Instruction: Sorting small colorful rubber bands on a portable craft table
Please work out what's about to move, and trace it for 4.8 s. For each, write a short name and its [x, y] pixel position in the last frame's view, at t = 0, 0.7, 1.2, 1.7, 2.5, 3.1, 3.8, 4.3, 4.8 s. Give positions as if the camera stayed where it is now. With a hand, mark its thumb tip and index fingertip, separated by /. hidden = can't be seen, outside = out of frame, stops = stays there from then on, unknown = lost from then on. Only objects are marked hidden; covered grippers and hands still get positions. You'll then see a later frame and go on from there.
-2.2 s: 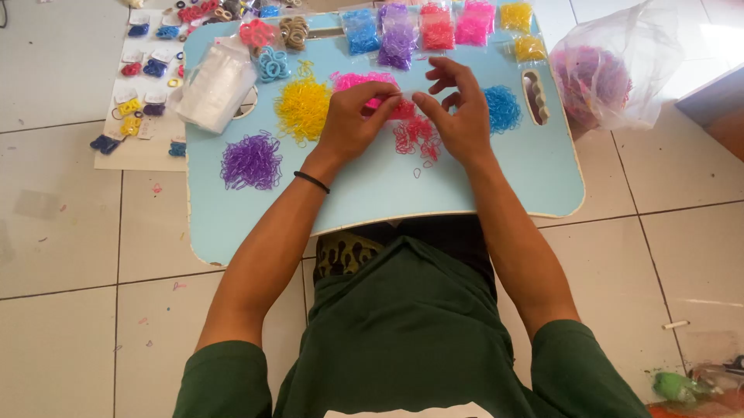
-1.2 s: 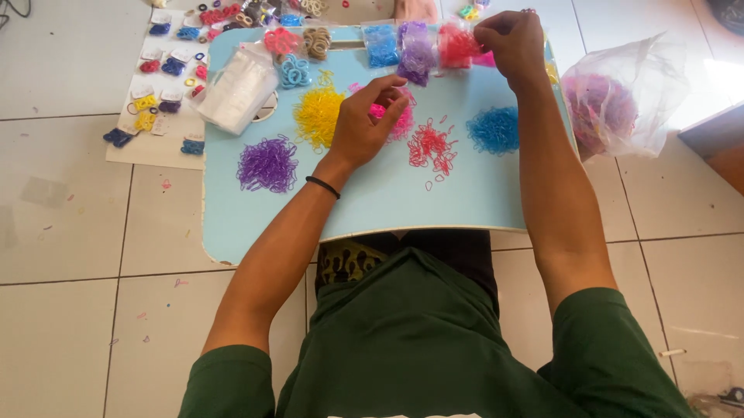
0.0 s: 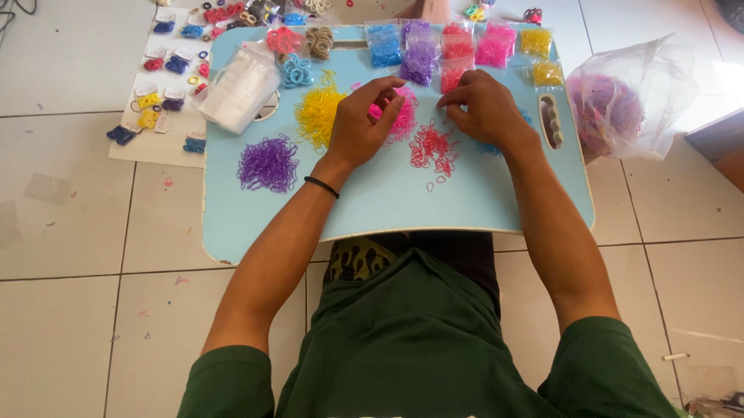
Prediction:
left hand: [401, 99]/[404, 84] [401, 100]/[404, 86] [400, 99]/[406, 86] [397, 97]/[401, 85] [396, 124]/[409, 118] [415, 154]/[407, 152] [422, 141]/[419, 139] [411, 123]/[413, 122] [421, 136]/[424, 131]
right hand: [446, 108]/[438, 105] [458, 86]/[453, 81] [451, 106]/[438, 105] [421, 141]/[430, 144] [442, 140]/[423, 121] [439, 151]/[426, 143] [423, 149]/[426, 145] [433, 150]/[431, 145] [428, 140]/[428, 134]

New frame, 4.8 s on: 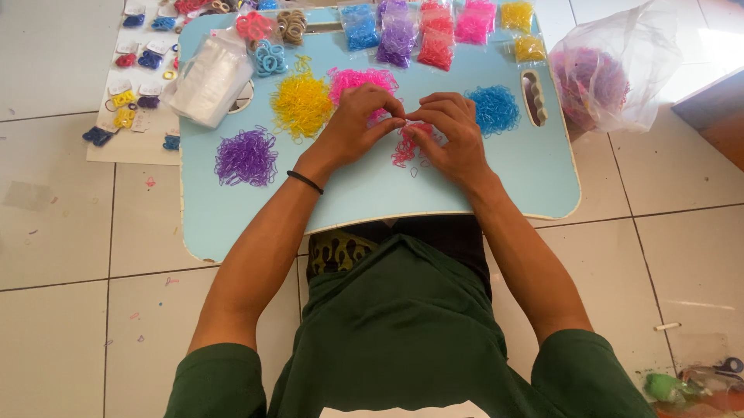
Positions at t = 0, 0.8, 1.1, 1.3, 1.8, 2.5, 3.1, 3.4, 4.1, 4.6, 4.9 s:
left hand: [401, 120]/[404, 115] [406, 119]/[411, 112] [364, 84]/[364, 86] [383, 97]/[381, 87] [404, 134]/[403, 130] [404, 127]/[404, 124] [407, 131]/[406, 126] [402, 123]/[401, 122] [407, 126]/[412, 119] [404, 126]/[402, 122] [406, 124]/[410, 120]
right hand: [409, 124]/[409, 118] [419, 115]/[415, 112] [417, 130]/[412, 120] [411, 137]/[411, 132] [419, 135]/[416, 129] [420, 130]/[415, 127] [420, 125]/[415, 123] [420, 121]/[419, 120] [416, 131]/[411, 125] [426, 126]/[421, 126] [427, 118]/[423, 116]

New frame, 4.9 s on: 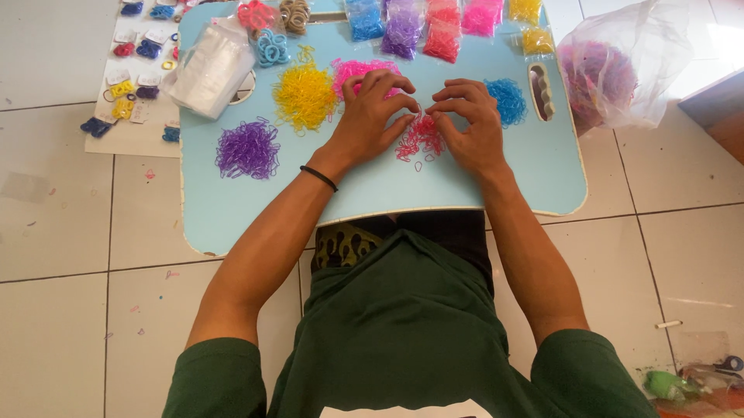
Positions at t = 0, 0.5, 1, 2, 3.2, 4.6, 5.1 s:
left hand: [411, 117]/[416, 113] [412, 120]/[412, 117] [419, 111]/[417, 108] [398, 125]/[397, 123] [396, 141]/[391, 141] [372, 82]/[376, 71] [377, 85]/[380, 71]
right hand: [433, 111]/[429, 109] [437, 113]/[434, 113] [426, 112]/[428, 108] [422, 129]/[417, 126] [424, 129]/[423, 127] [444, 115]/[433, 106] [412, 134]/[404, 111]

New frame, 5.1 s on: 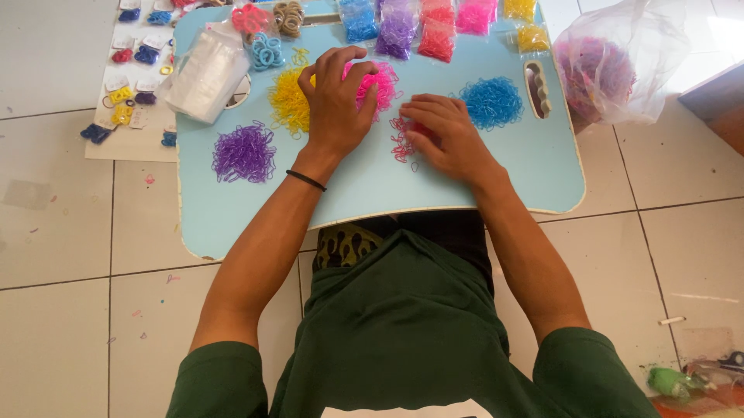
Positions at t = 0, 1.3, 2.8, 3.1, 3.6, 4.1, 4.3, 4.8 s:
left hand: [372, 86]/[375, 72] [414, 128]/[405, 127] [351, 80]/[366, 68] [356, 74]/[364, 65] [355, 73]/[359, 58] [356, 74]/[360, 60] [369, 70]/[378, 57] [198, 59]/[195, 61]
right hand: [408, 134]/[400, 112] [418, 119]/[417, 120] [431, 117]/[426, 118] [460, 94]/[451, 84] [426, 130]/[418, 101] [391, 151]/[394, 136] [392, 154]/[386, 133] [404, 141]/[406, 128]

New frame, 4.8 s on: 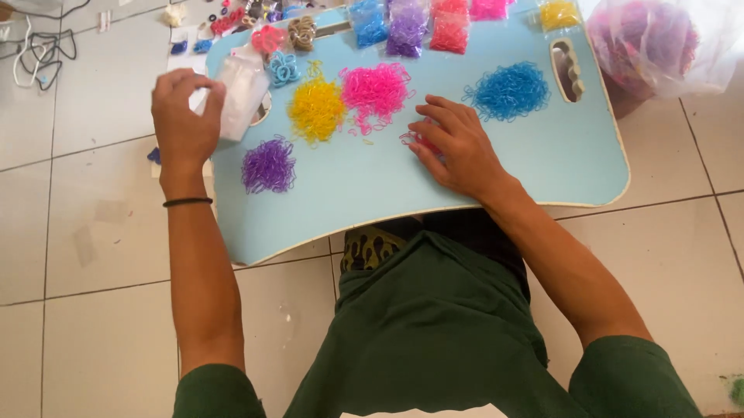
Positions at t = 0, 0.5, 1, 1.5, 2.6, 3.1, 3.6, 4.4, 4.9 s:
stack of clear plastic bags: [237, 95] [141, 66] [229, 98] [227, 99] [219, 101] stops
small empty clear zip bag: hidden hidden hidden hidden [377, 166] [412, 166] [384, 164] [364, 179] [369, 182]
left hand: [217, 86]/[215, 88] [170, 84]/[135, 90] [221, 95]/[214, 105] [215, 104]/[209, 105] [375, 139]/[381, 127] [405, 150]/[394, 158] [377, 164]/[372, 162] [337, 164]/[330, 168] [337, 191]/[336, 187]
right hand: [411, 143]/[412, 130] [413, 148]/[413, 133] [412, 151]/[411, 137] [415, 147]/[412, 138] [413, 162]/[410, 131] [424, 149]/[425, 153] [404, 162]/[397, 156] [390, 183]/[393, 185] [397, 183]/[400, 184]

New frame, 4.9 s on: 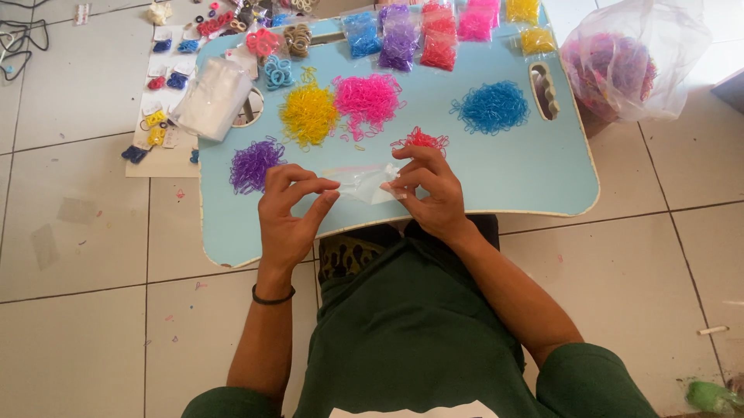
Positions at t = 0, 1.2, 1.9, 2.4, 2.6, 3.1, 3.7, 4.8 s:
small empty clear zip bag: [363, 182] [377, 189] [391, 167] [374, 174] [371, 180] [360, 163] [348, 121] [371, 135]
left hand: [331, 189]/[331, 185] [380, 215]/[366, 186] [373, 181]/[370, 179] [352, 178]/[351, 174] [353, 181]/[350, 177] [348, 167]/[341, 166] [363, 130]/[364, 116] [371, 167]/[363, 115]
right hand: [389, 184]/[392, 185] [369, 203]/[369, 175] [386, 184]/[386, 173] [388, 183]/[396, 173] [381, 187]/[384, 184] [382, 162]/[375, 163] [362, 115]/[337, 112] [376, 160]/[344, 161]

